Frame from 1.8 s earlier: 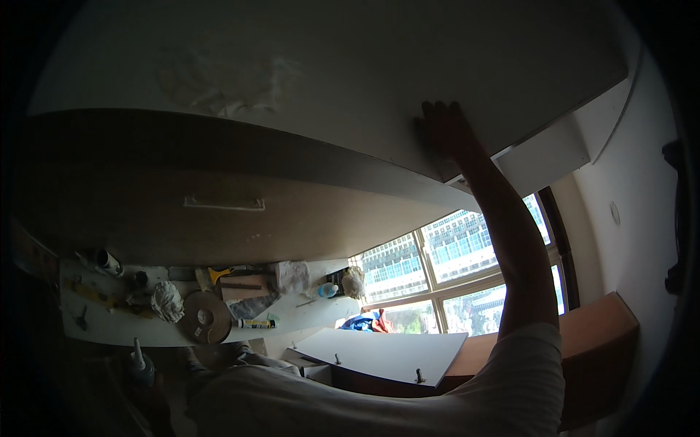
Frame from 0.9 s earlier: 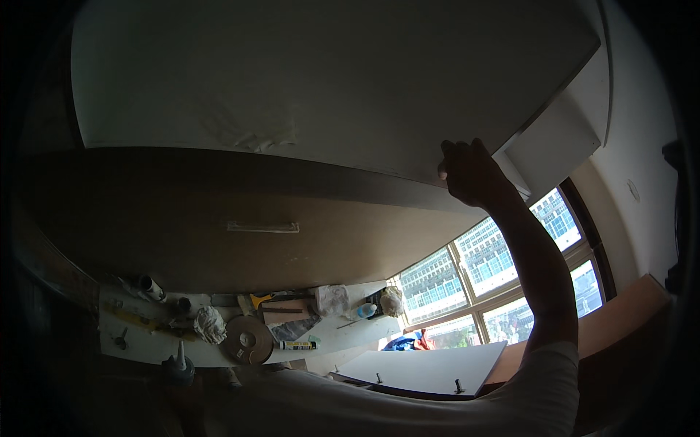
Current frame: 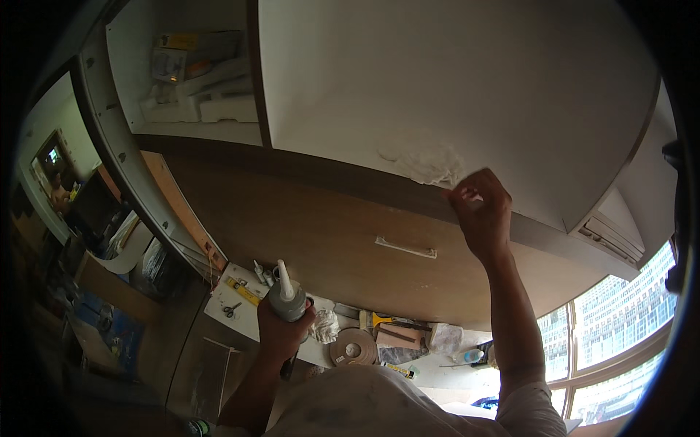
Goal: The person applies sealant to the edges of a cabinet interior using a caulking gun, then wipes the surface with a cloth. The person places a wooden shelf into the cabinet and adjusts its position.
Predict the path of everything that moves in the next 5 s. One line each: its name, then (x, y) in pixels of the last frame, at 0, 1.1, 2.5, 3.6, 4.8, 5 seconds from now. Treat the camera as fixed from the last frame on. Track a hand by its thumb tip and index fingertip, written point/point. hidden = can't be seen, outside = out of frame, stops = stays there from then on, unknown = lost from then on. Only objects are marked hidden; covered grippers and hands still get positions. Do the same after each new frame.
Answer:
grey caulking gun with sealant tube: (289, 306) (377, 296) (383, 281) (370, 290) (291, 331) (295, 330)
left hand: (314, 311)/(301, 302) (386, 309)/(377, 269) (401, 279)/(385, 257) (380, 291)/(376, 273) (299, 339)/(284, 317) (300, 339)/(287, 316)
right hand: (448, 195)/(460, 197) (409, 351)/(408, 364) (402, 329)/(396, 332) (441, 304)/(443, 280) (577, 224)/(570, 219) (576, 223)/(571, 219)

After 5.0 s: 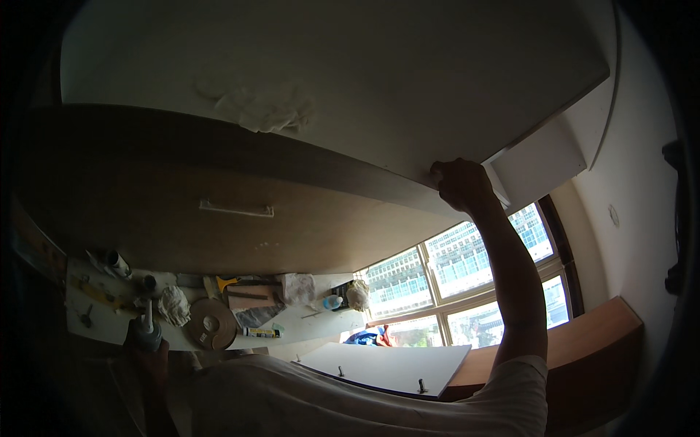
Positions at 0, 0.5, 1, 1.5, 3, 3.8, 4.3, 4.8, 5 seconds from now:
grey caulking gun with sealant tube: (148, 334) (151, 336) (149, 336) (146, 341) (227, 282) (296, 284) (300, 277) (263, 261) (212, 257)
left hand: (157, 343)/(133, 320) (161, 345)/(140, 322) (162, 348)/(140, 324) (157, 350)/(134, 328) (196, 332)/(165, 217) (333, 298)/(317, 246) (345, 290)/(322, 243) (297, 264)/(269, 231) (253, 259)/(232, 241)
right hand: (447, 180)/(439, 174) (442, 178)/(435, 170) (453, 191)/(440, 182) (451, 181)/(436, 168) (323, 339)/(257, 327) (326, 345)/(299, 357) (336, 334)/(303, 348) (300, 308)/(261, 309) (312, 313)/(315, 286)

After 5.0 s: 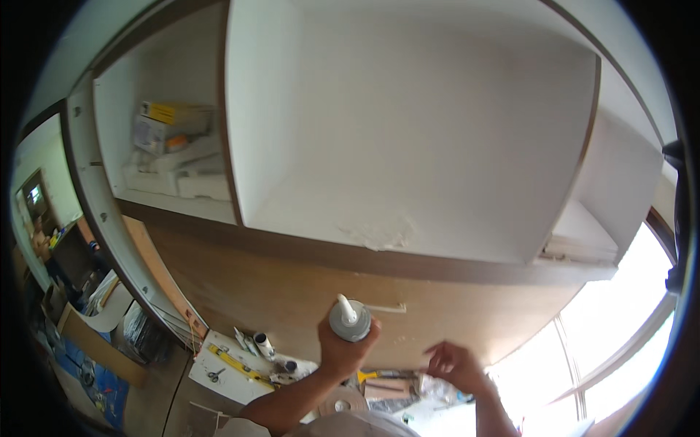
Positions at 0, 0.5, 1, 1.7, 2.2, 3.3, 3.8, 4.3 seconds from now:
grey caulking gun with sealant tube: (350, 321) (335, 340) (336, 337) (310, 375) (298, 383) (296, 387) (298, 392) (295, 394)
left hand: (377, 325)/(364, 312) (344, 333)/(337, 322) (344, 335)/(338, 321) (315, 373)/(309, 364) (299, 381)/(295, 371) (299, 386)/(292, 377) (302, 392)/(292, 383) (300, 394)/(290, 385)
right hand: (423, 374)/(428, 355) (401, 363)/(397, 337) (410, 357)/(403, 336) (533, 261)/(522, 240) (538, 264)/(526, 247) (538, 259)/(523, 240) (548, 268)/(530, 250) (553, 273)/(534, 257)

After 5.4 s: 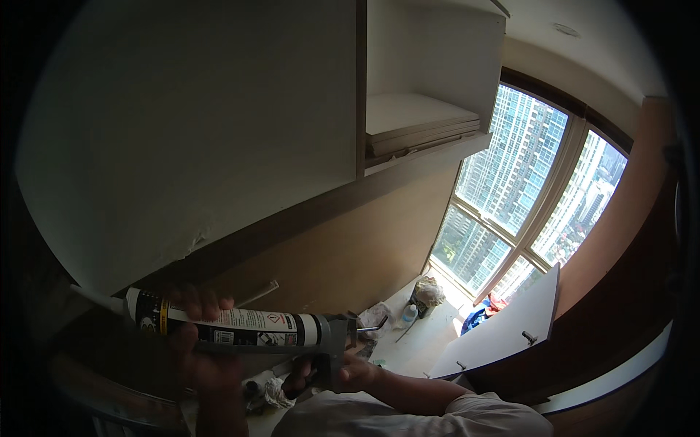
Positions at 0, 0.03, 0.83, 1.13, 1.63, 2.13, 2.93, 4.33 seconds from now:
grey caulking gun with sealant tube: (243, 330) (242, 327) (248, 319) (249, 318) (252, 318) (262, 320) (233, 358) (249, 398)
left hand: (194, 334)/(175, 291) (195, 328)/(178, 286) (243, 321)/(214, 297) (242, 320)/(214, 297) (248, 316)/(221, 297) (260, 313)/(238, 302) (239, 354)/(218, 343) (252, 402)/(239, 395)
right hand: (341, 373)/(299, 372) (343, 374)/(305, 373) (321, 355)/(324, 373) (322, 353)/(325, 373) (326, 346)/(324, 367) (333, 342)/(320, 362) (297, 347)/(284, 316) (373, 174)/(356, 163)

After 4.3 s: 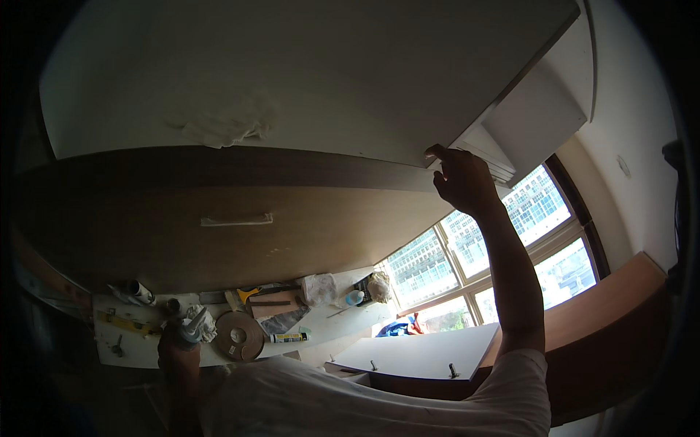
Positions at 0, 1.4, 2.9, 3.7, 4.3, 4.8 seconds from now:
grey caulking gun with sealant tube: (187, 332) (182, 371) (187, 377) (187, 386) (185, 383) (175, 374)
left hand: (189, 337)/(177, 325) (183, 377)/(168, 365) (193, 390)/(173, 376) (193, 398)/(175, 386) (189, 390)/(168, 381) (187, 382)/(169, 369)
right hand: (441, 173)/(433, 154) (455, 176)/(429, 158) (456, 178)/(434, 161) (438, 158)/(428, 144) (452, 178)/(447, 170) (416, 181)/(412, 163)

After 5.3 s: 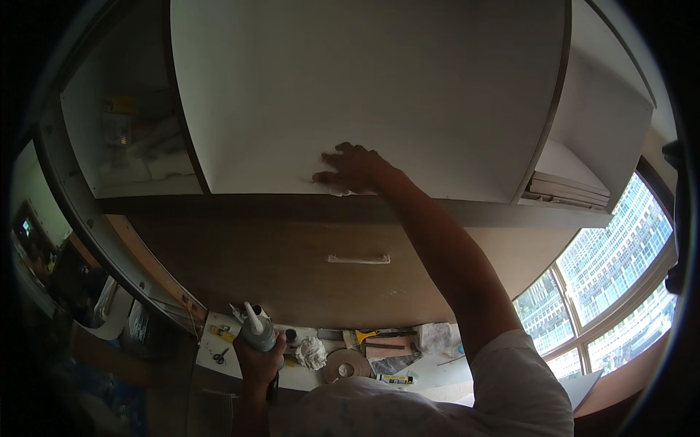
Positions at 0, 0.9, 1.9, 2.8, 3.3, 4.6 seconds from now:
grey caulking gun with sealant tube: (259, 335) (310, 166) (334, 126) (348, 150) stops
crumpled white cloth: (335, 184) (418, 201) (419, 198) (459, 154) (337, 227) (280, 265)
left hand: (282, 339)/(269, 331) (365, 69)/(341, 92) (399, 149)/(391, 118) (399, 140)/(400, 129) (321, 189)/(318, 183) (290, 229)/(305, 207)
right hand: (324, 171)/(329, 149) (418, 184)/(422, 167) (421, 186)/(422, 181) (487, 156)/(470, 148) (343, 250)/(335, 239) (355, 351)/(334, 263)

